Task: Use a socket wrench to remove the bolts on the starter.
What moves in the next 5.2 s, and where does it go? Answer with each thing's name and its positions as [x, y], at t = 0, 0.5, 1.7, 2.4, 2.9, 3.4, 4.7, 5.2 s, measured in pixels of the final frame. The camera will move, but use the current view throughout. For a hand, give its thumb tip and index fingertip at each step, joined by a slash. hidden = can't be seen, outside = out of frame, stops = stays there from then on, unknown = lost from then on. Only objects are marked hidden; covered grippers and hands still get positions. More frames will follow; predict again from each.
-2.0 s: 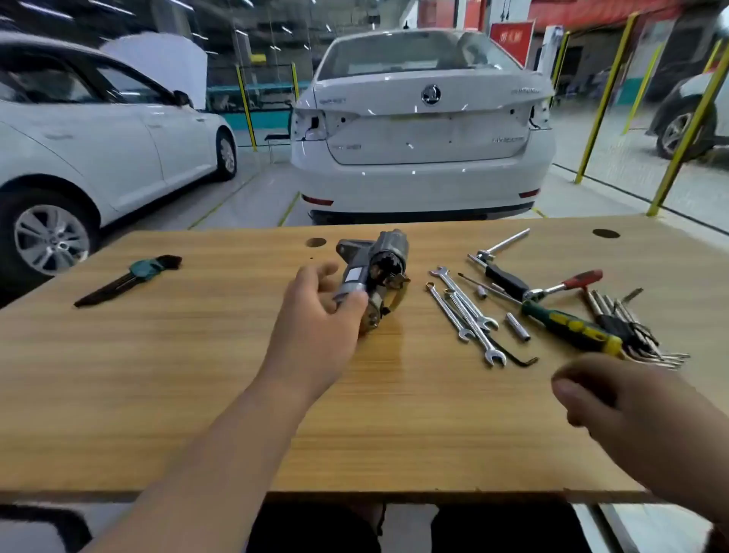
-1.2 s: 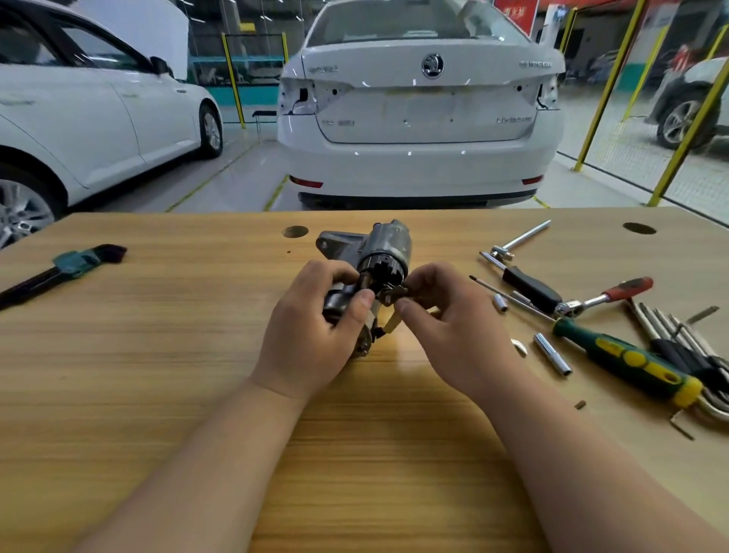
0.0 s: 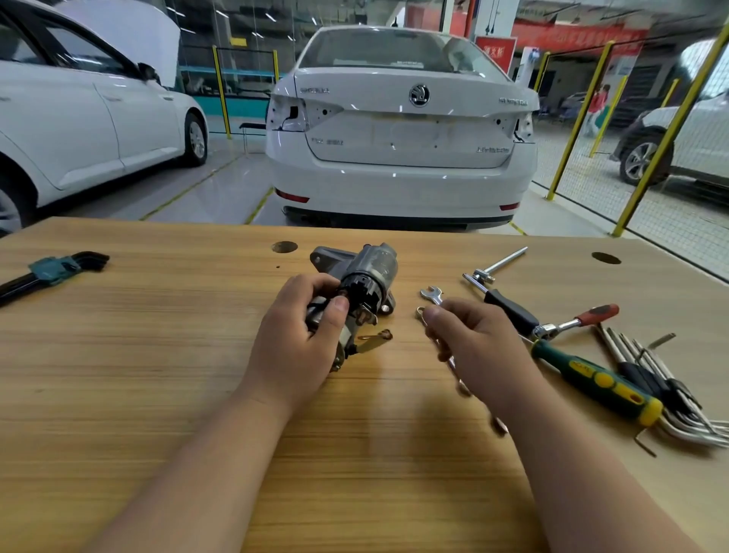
grey starter motor: [358, 294] [357, 293] [333, 319] [332, 316] [335, 312] [346, 300] [343, 300] [348, 295]
long chrome socket: [532, 375] [532, 375] [532, 375] [532, 375] [532, 375] hidden hidden [514, 383]
left hand: [342, 299]/[344, 285] [349, 300]/[349, 285] [338, 331]/[328, 271] [358, 324]/[314, 270] [357, 319]/[323, 268] [373, 306]/[339, 257] [375, 307]/[335, 251] [406, 333]/[382, 275]
right hand: [416, 303]/[423, 338] [369, 311]/[367, 331] [414, 326]/[411, 340] [541, 330]/[517, 317] [537, 315]/[518, 312] [451, 314]/[453, 318] [480, 320]/[478, 319] [523, 362]/[520, 361]

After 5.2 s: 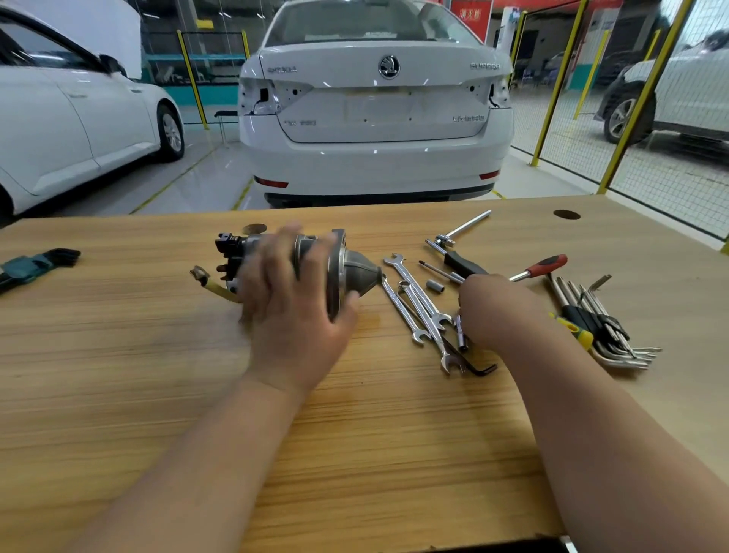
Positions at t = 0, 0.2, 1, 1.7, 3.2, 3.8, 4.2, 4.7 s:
red-handled ratchet with black-grip extension: [470, 270] [470, 270] [469, 243] [330, 344] [322, 311] [341, 327] [361, 333] [416, 308]
long chrome socket: [460, 332] [466, 343] [352, 321] [216, 328] [188, 342] [212, 332] [212, 324] [252, 312]
left hand: [354, 293]/[325, 241] [404, 337]/[408, 308] [353, 318]/[374, 296] [208, 282]/[228, 304] [194, 308]/[202, 326] [238, 291]/[248, 306] [244, 286]/[262, 301] [295, 279]/[311, 302]
right hand: [474, 314]/[470, 313] [456, 315]/[459, 316] [468, 230]/[478, 240] [325, 351]/[333, 326] [400, 286]/[400, 357] [394, 291]/[349, 302] [374, 309]/[373, 288] [437, 282]/[419, 292]

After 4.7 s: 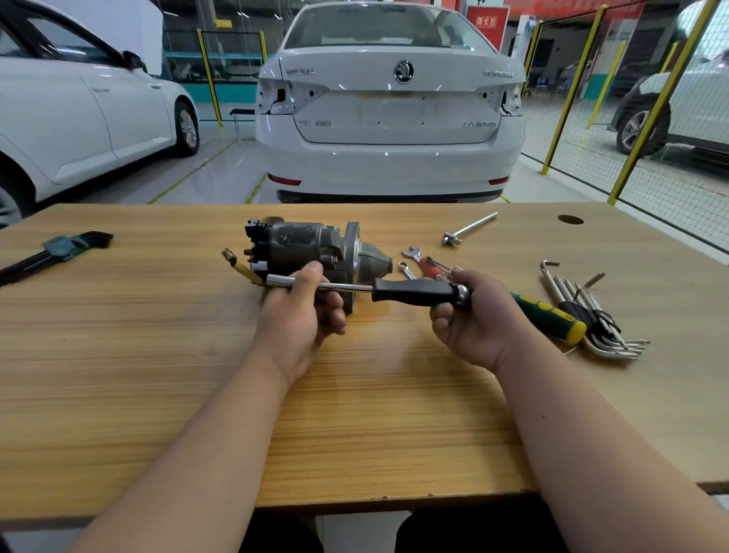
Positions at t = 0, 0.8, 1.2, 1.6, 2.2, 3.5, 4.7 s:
grey starter motor: [312, 253] [321, 256] [317, 257] [305, 264] [295, 267] stops
red-handled ratchet with black-grip extension: [424, 292] [469, 274] [469, 273] [448, 279] [447, 280] [444, 271] [447, 281]
long chrome socket: [285, 282] [351, 261] [348, 260] [337, 279] [325, 269] stops
left hand: [316, 262]/[329, 284] [350, 272]/[320, 206] [340, 260]/[311, 215] [327, 265]/[289, 221] [327, 268]/[279, 224] [347, 275]/[300, 225] [340, 279]/[295, 235]
right hand: [444, 272]/[426, 281] [482, 258]/[478, 258] [482, 256]/[479, 256] [459, 259]/[454, 256] [456, 264]/[450, 267] [478, 228]/[463, 235] [462, 267]/[445, 252]

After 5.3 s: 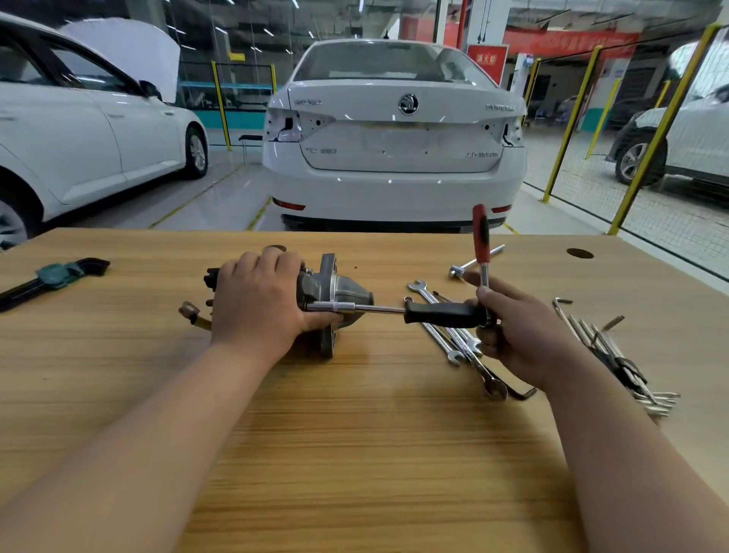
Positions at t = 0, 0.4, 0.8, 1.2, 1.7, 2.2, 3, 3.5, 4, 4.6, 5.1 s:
grey starter motor: [303, 296] [306, 295] [308, 295] [305, 293] [294, 304] [287, 297] [292, 290] [289, 290] stops
red-handled ratchet with black-grip extension: [451, 315] [455, 296] [459, 304] [455, 308] [467, 309] [458, 313] [452, 295] [452, 287] [447, 293] [447, 312] [452, 303]
long chrome socket: [326, 307] [329, 298] [332, 298] [329, 302] [338, 313] [328, 321] [318, 313] stops
left hand: [346, 311]/[290, 278] [347, 306]/[296, 272] [349, 300]/[296, 271] [344, 305]/[295, 274] [329, 332]/[280, 285] [341, 358]/[306, 287] [324, 334]/[300, 288] [327, 338]/[300, 281] [313, 336]/[300, 285] [316, 317]/[298, 286] [316, 322]/[308, 291]
right hand: [474, 293]/[455, 281] [478, 308]/[470, 272] [489, 282]/[478, 294] [483, 287]/[470, 299] [480, 306]/[496, 296] [469, 304]/[475, 296] [454, 264]/[457, 289] [449, 241]/[451, 290] [458, 262]/[464, 275] [452, 291]/[459, 301] [454, 261]/[458, 303]

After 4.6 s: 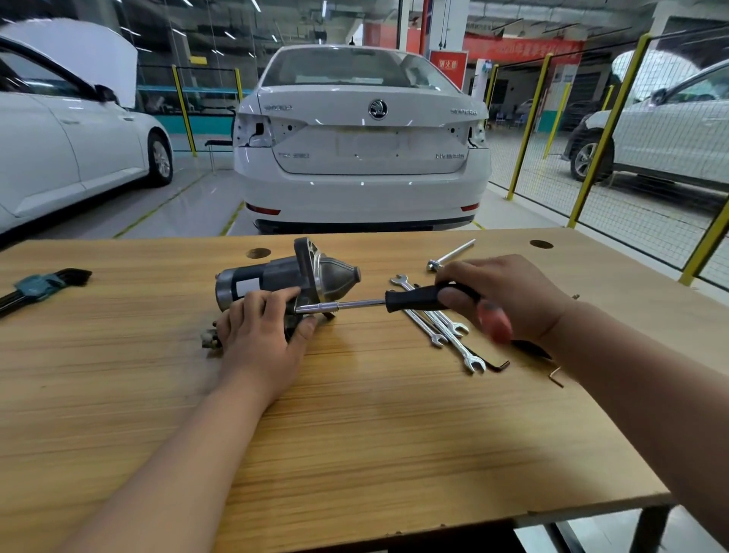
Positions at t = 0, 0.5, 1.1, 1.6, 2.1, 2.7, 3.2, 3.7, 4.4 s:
red-handled ratchet with black-grip extension: [431, 298] [433, 291] [434, 303] [444, 322] [439, 322] [435, 315] stops
long chrome socket: [313, 308] [313, 308] [313, 309] [332, 332] [327, 327] stops
left hand: [311, 310]/[291, 284] [312, 315]/[301, 288] [314, 319]/[293, 283] [320, 338]/[293, 282] [320, 330]/[293, 285] stops
right hand: [434, 279]/[439, 288] [434, 253]/[439, 290] [452, 264]/[443, 277] [459, 276]/[449, 297] [452, 277]/[442, 299] [445, 282]/[432, 290] [456, 315]/[431, 277] [453, 287]/[438, 293] [453, 288]/[440, 276]

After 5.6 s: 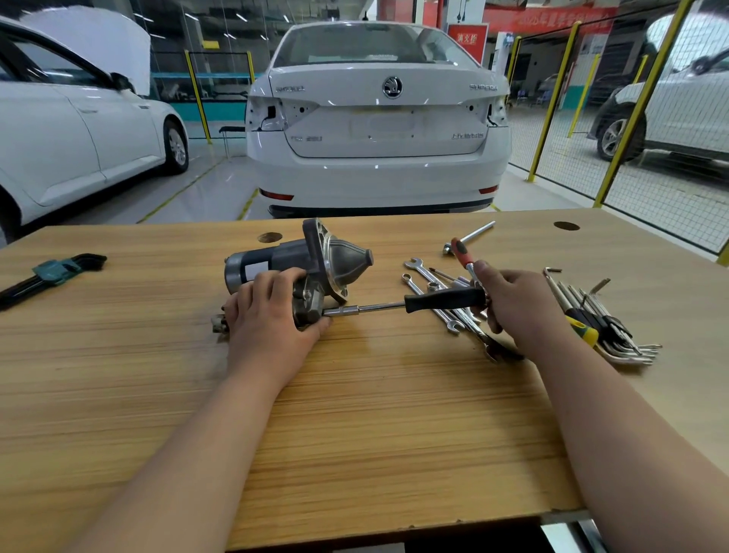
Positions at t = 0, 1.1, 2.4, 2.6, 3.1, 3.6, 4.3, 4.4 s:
red-handled ratchet with black-grip extension: [452, 299] [468, 286] [452, 282] [449, 277] [445, 265] [448, 275] [447, 282] [447, 281]
long chrome socket: [338, 311] [360, 320] [325, 294] stops
left hand: [327, 315]/[299, 268] [331, 316]/[300, 268] [328, 298]/[300, 268] [328, 301]/[299, 268] [326, 300]/[298, 268] [317, 293]/[298, 270] stops
right hand: [476, 254]/[467, 288] [490, 252]/[482, 254] [477, 248]/[465, 259] [475, 231]/[458, 257] [466, 261]/[453, 256] [468, 271]/[473, 237] [477, 266]/[458, 255] [476, 269]/[461, 244]

